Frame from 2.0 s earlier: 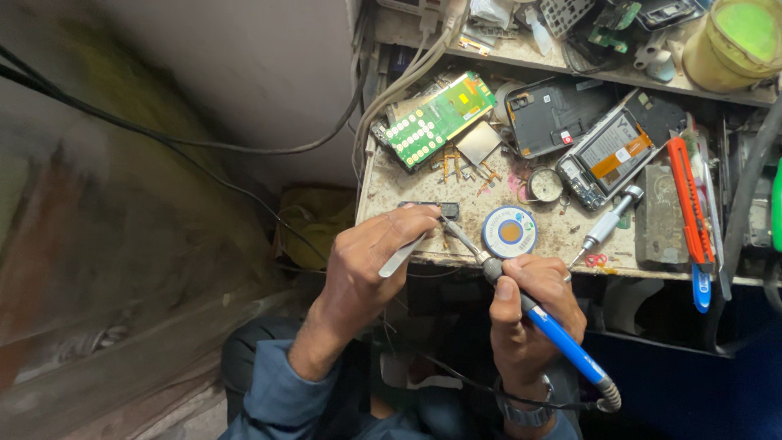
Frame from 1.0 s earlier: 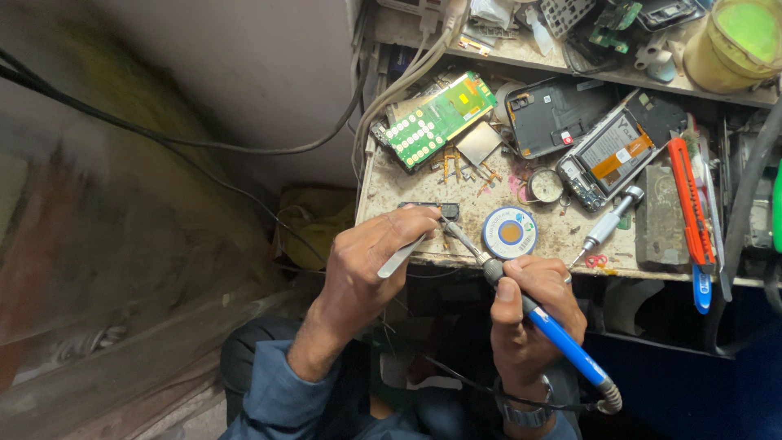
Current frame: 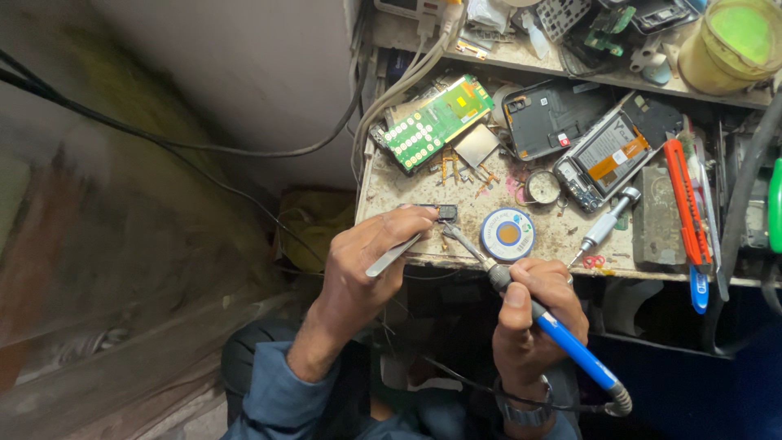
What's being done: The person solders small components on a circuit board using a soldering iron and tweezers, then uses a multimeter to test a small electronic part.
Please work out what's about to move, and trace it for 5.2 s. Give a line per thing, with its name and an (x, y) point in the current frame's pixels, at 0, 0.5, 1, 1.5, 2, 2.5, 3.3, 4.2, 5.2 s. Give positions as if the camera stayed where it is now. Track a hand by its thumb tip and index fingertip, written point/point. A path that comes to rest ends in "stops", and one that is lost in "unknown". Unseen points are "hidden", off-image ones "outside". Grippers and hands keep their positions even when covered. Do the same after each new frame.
blue soldering iron: (539, 314) (587, 257) (589, 248) (585, 254) (546, 307) (539, 322) (515, 328) (522, 335) (547, 320)
right hand: (515, 286)/(520, 273) (555, 226)/(547, 232) (561, 216)/(548, 230) (555, 223)/(543, 236) (522, 283)/(528, 274) (508, 300)/(520, 278) (480, 305)/(494, 291) (512, 320)/(513, 297) (521, 293)/(518, 292)

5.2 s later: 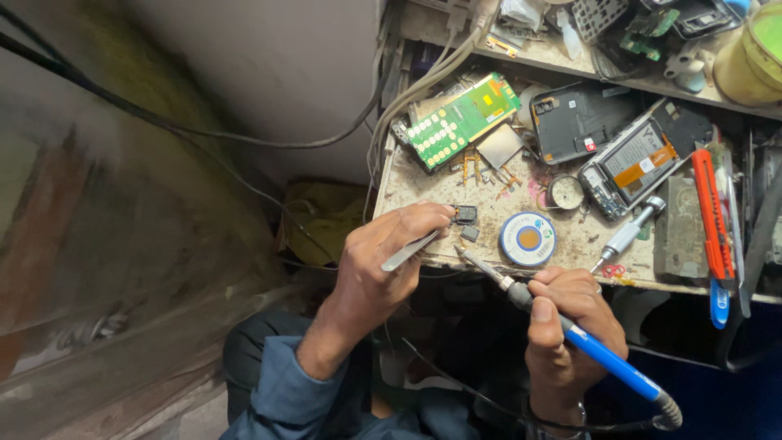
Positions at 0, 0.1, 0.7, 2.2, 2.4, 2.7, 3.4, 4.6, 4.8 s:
blue soldering iron: (565, 326) (565, 326) (566, 326) (567, 325) (569, 326) (568, 326) (564, 321) (546, 323) (546, 323)
right hand: (539, 298)/(535, 297) (538, 299)/(534, 296) (538, 298)/(536, 295) (541, 298)/(538, 296) (541, 297)/(539, 299) (539, 296)/(537, 297) (541, 291)/(540, 286) (519, 292)/(525, 279) (520, 292)/(527, 279)

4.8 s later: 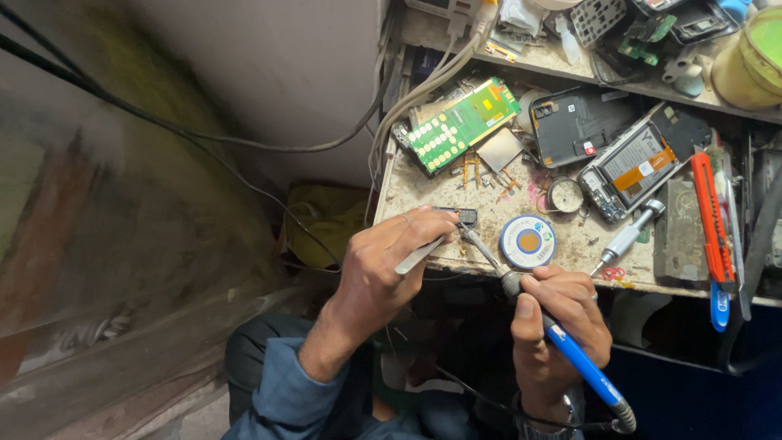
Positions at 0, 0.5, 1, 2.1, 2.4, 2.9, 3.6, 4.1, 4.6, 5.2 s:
blue soldering iron: (547, 325) (548, 325) (556, 325) (642, 358) (653, 385) (653, 383) (653, 356) (639, 329) (630, 338) (626, 337)
metal tweezers: (423, 251) (422, 250) (421, 250) (359, 243) (433, 218) (441, 194) (435, 203) (382, 185) (389, 211) (396, 210)
left hand: (443, 234)/(446, 220) (441, 232)/(447, 219) (440, 236)/(447, 220) (414, 231)/(411, 225) (449, 234)/(451, 200) (449, 194)/(449, 186) (439, 213)/(448, 188) (403, 186)/(431, 190) (436, 209)/(432, 197) (444, 209)/(440, 199)
right hand: (522, 294)/(528, 282) (523, 294)/(530, 281) (534, 295)/(537, 284) (618, 341)/(629, 302) (628, 374)/(641, 333) (636, 370)/(645, 334) (640, 352)/(645, 316) (620, 315)/(634, 290) (610, 312)/(623, 303) (608, 311)/(619, 301)

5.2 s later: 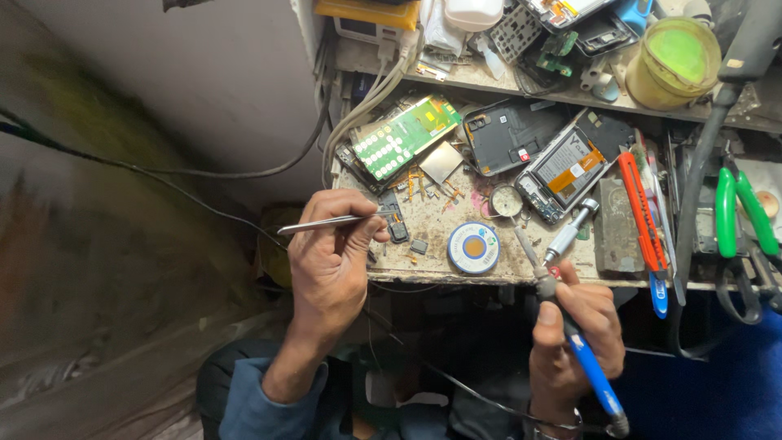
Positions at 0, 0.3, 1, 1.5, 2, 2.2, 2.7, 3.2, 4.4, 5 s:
blue soldering iron: (566, 326) (590, 381) (617, 357) (628, 329) (625, 328) (627, 329) (628, 329) (629, 327) (518, 271) (513, 270)
metal tweezers: (332, 222) (333, 221) (339, 219) (340, 217) (342, 218) (344, 218) (347, 219) (346, 218) (355, 216) (354, 217)
right hand: (547, 303)/(558, 292) (578, 354)/(570, 331) (608, 332)/(600, 318) (602, 298)/(591, 299) (599, 295)/(589, 299) (600, 297)/(590, 299) (601, 295)/(592, 301) (604, 293)/(595, 299) (488, 243)/(484, 246) (482, 242)/(480, 244)

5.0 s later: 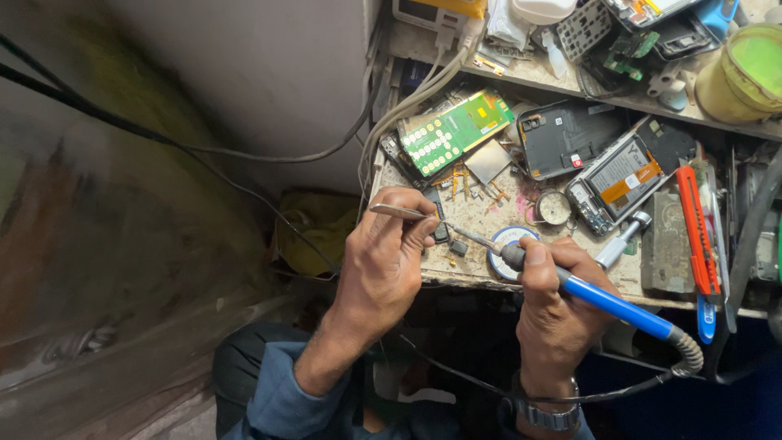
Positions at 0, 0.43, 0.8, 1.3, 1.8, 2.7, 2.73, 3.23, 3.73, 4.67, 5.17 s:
blue soldering iron: (565, 281) (564, 282) (563, 283) (564, 282) (564, 282) (602, 287) (604, 292) outside outside hidden hidden
metal tweezers: (403, 213) (403, 214) (405, 215) (406, 214) (407, 214) (397, 221) (395, 221) (703, 260) (748, 274) outside outside
left hand: (437, 221)/(432, 206) (437, 222)/(433, 206) (437, 223)/(433, 207) (437, 222)/(433, 206) (436, 223)/(432, 207) (435, 214)/(428, 199) (435, 214)/(428, 194) (604, 268)/(620, 233) (674, 288)/(679, 263) unknown
right hand: (534, 249)/(528, 251) (533, 250)/(529, 250) (532, 250)/(529, 249) (534, 248)/(530, 248) (533, 249)/(528, 248) (577, 270)/(591, 248) (580, 279)/(598, 259) outside outside (378, 431)/(399, 346) unknown

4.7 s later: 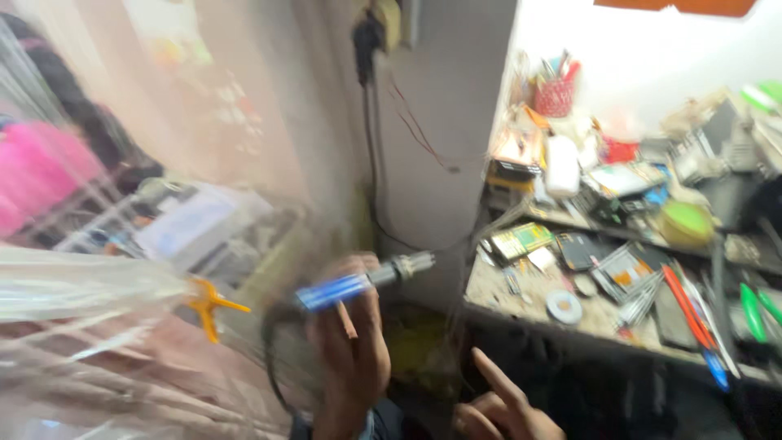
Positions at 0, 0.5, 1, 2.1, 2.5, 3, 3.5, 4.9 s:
left hand: (369, 285)/(361, 266) outside (429, 124)/(426, 90) outside outside outside outside outside

